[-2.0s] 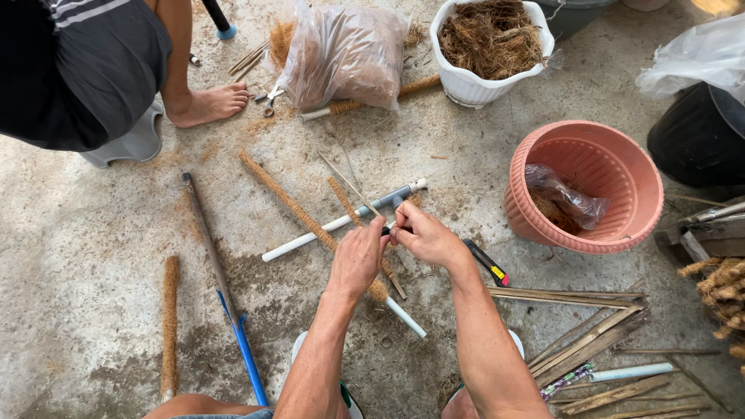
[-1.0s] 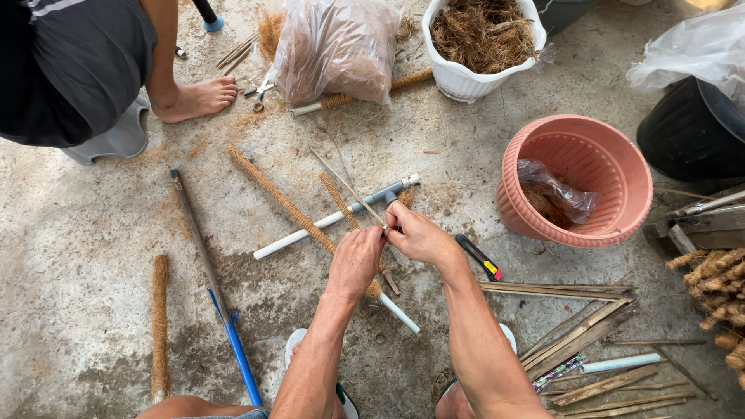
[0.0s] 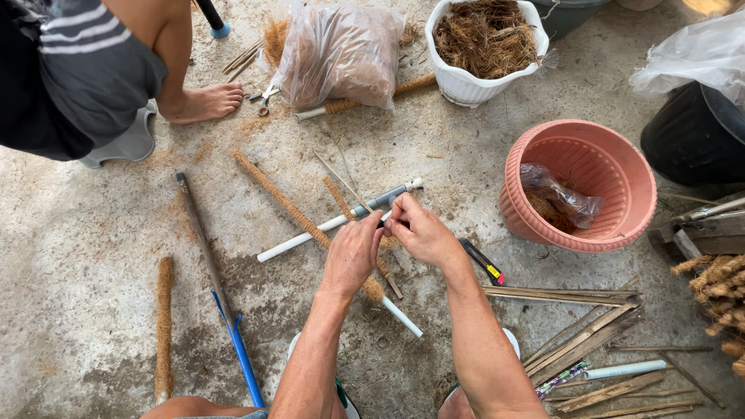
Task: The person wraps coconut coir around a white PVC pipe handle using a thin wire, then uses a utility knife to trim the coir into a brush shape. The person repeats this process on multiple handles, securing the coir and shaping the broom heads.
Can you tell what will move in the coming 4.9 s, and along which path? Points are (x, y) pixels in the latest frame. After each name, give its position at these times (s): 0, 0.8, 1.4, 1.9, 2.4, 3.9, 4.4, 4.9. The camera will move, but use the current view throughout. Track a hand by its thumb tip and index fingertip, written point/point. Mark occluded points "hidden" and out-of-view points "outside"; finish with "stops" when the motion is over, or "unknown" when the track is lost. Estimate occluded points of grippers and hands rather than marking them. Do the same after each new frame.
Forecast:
short pipe spool with black wire: (381, 222) (379, 218) (372, 217) (373, 219) (373, 218) (377, 211) (376, 244) (373, 223)
left hand: (382, 232)/(380, 213) (380, 227)/(374, 233) (377, 224)/(370, 225) (379, 224)/(364, 207) (377, 226)/(369, 208) (373, 211)/(373, 211) (381, 245)/(374, 248) (370, 218)/(371, 224)
right hand: (387, 222)/(397, 219) (387, 229)/(394, 217) (392, 215)/(388, 209) (393, 206)/(391, 202) (382, 218)/(382, 216) (381, 225)/(379, 227) (388, 223)/(392, 229) (380, 231)/(374, 229)

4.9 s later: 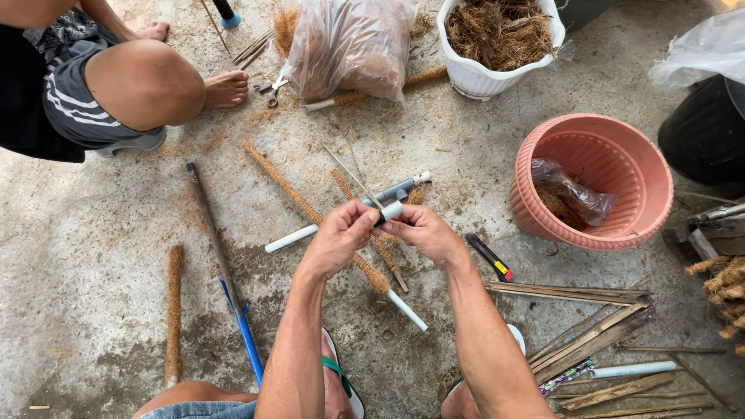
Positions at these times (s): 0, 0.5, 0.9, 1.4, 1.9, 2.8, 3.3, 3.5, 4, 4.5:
short pipe spool with black wire: (380, 218) (374, 224) (377, 218) (367, 216) (381, 246) (373, 235) (362, 209) (361, 210) (365, 212) (371, 222)
left hand: (376, 213)/(378, 219) (373, 224)/(370, 233) (372, 213)/(373, 222) (363, 215)/(363, 224) (381, 240)/(377, 250) (373, 227)/(372, 237) (356, 204)/(359, 212) (354, 202)/(358, 210) (355, 205)/(358, 214) (364, 210)/(369, 221)

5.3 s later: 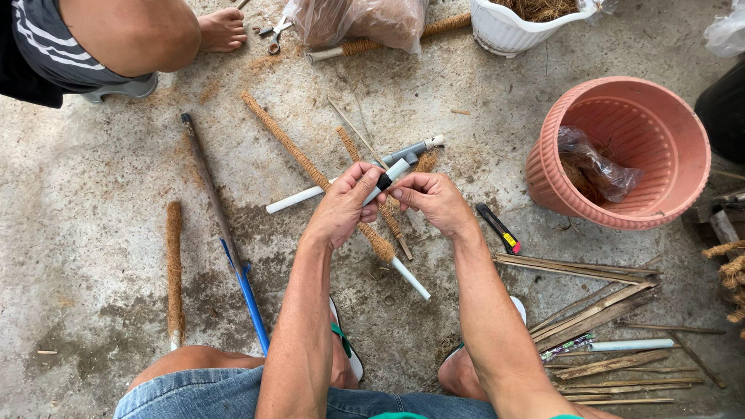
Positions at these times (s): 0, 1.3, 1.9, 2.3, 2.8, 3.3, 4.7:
short pipe spool with black wire: (384, 182) (382, 207) (377, 190) (348, 193) (322, 223) (370, 204) (358, 157)
long coir-wrapped PVC pole: (333, 194) (333, 194) (333, 194) (333, 194) (329, 183) (383, 136) (415, 89)
left hand: (375, 170)/(383, 177) (378, 181)/(371, 186) (371, 168)/(380, 193) (346, 181)/(356, 189) (329, 215)/(332, 226) (381, 195)/(383, 215) (421, 169)/(380, 184)
right hand: (395, 193)/(391, 192) (388, 196)/(389, 197) (380, 184)/(383, 177) (372, 205)/(373, 198) (371, 244)/(374, 238) (413, 213)/(405, 204) (476, 215)/(481, 178)

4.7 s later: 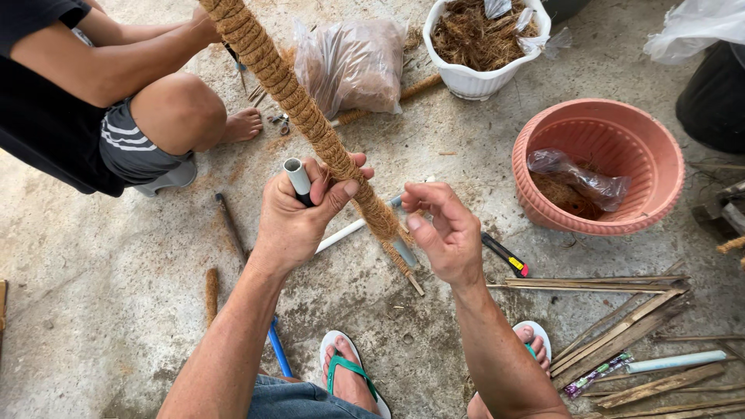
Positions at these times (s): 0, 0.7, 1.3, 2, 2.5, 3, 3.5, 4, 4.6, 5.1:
short pipe spool with black wire: (300, 183) (293, 191) (295, 193) (284, 193) (296, 193) (296, 191) (295, 194) (300, 198) (284, 195) (267, 191)
long coir-wrapped PVC pole: (318, 130) (304, 135) (301, 142) (295, 147) (299, 148) (313, 151) (300, 156) (298, 151) (298, 157) (287, 158)
left hand: (350, 187)/(320, 200) (347, 187)/(313, 206) (351, 180)/(319, 208) (341, 176)/(302, 211) (347, 178)/(313, 210) (349, 181)/(321, 199) (345, 177)/(317, 199) (349, 184)/(307, 209) (336, 181)/(298, 208) (320, 173)/(286, 208)
right hand: (412, 219)/(409, 190) (375, 226)/(382, 205) (359, 237)/(372, 209) (367, 233)/(377, 237) (366, 229)/(383, 200) (378, 234)/(373, 203) (379, 234)/(377, 193) (408, 201)/(407, 199) (458, 240)/(460, 235) (397, 267)/(403, 265)

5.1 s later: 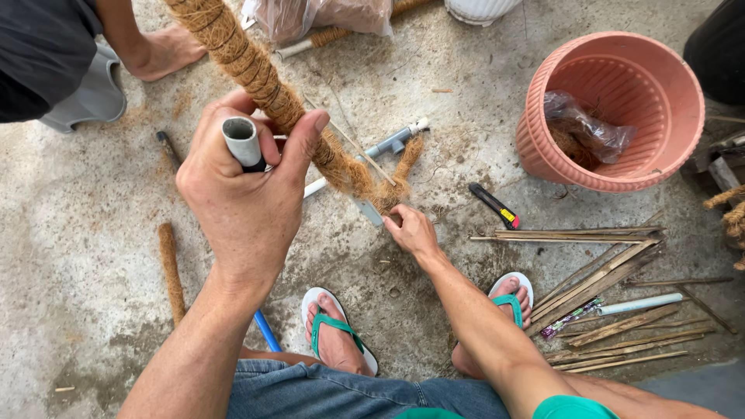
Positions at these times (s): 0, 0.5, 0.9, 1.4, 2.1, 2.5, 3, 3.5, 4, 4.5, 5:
short pipe spool with black wire: (244, 145) (246, 147) (253, 140) (238, 148) (220, 170) (220, 176) (218, 169) (242, 144) (222, 185) (181, 222) (166, 229)
long coir-wrapped PVC pole: (276, 99) (255, 75) outside (157, 12) (178, 67) (187, 78) (211, 88) (227, 40) (213, 78) (139, 115) (109, 131)
white pot of coir fibre: (482, 2) (482, 2) (482, 2) outside outside (468, 25) (459, 37) stops
black, yellow and red utility knife: (495, 206) (495, 206) (495, 206) (495, 206) (495, 206) (495, 206) (512, 209) (463, 172) (421, 199) (390, 211) (354, 221)
left hand: (317, 119)/(272, 169) (317, 120)/(265, 162) (319, 116)/(274, 150) (298, 120)/(262, 150) (280, 141)/(249, 172) (284, 144)/(248, 176) (285, 141)/(252, 170) (309, 122)/(264, 156) (304, 157)/(248, 207) (249, 185)/(193, 239) (219, 196)/(177, 224)
right hand: (385, 220)/(391, 218) (448, 132)/(452, 129) (481, 21)/(488, 16) (505, 3)/outside (453, 57)/(467, 60) (415, 106)/(432, 105) (491, 205)/(489, 184) (453, 165)/(445, 162) (447, 225)/(383, 184) (414, 227)/(372, 188) (403, 254)/(354, 188)

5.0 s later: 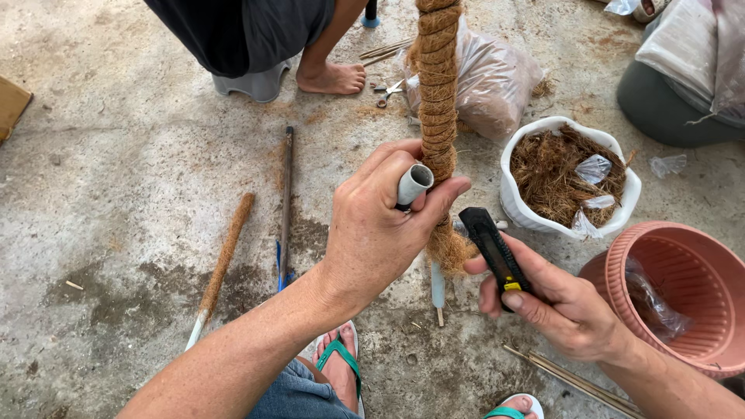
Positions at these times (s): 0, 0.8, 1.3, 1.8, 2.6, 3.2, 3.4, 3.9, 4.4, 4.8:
long coir-wrapped PVC pole: (438, 116) (443, 124) (447, 129) (451, 133) (451, 140) (445, 137) (439, 133) (446, 135) (440, 135) (430, 137)
black, yellow and red utility knife: (496, 256) (499, 260) (498, 259) (494, 262) (499, 262) (519, 259) (503, 262) (496, 260) (500, 259) (494, 268)
left hand: (464, 186)/(422, 188) (466, 185)/(438, 166) (472, 188)/(445, 160) (475, 191)/(442, 165) (483, 193)/(426, 203) (477, 192)/(414, 208) (465, 184)/(423, 184) (472, 188)/(417, 202) (468, 185)/(413, 198) (456, 182)/(417, 186)
right hand: (514, 302)/(497, 235) (522, 297)/(501, 244) (521, 296)/(499, 243) (522, 290)/(492, 246) (528, 271)/(496, 245) (542, 270)/(512, 247) (527, 275)/(505, 247) (516, 271)/(491, 244) (518, 273)/(495, 245) (493, 278)/(486, 265)

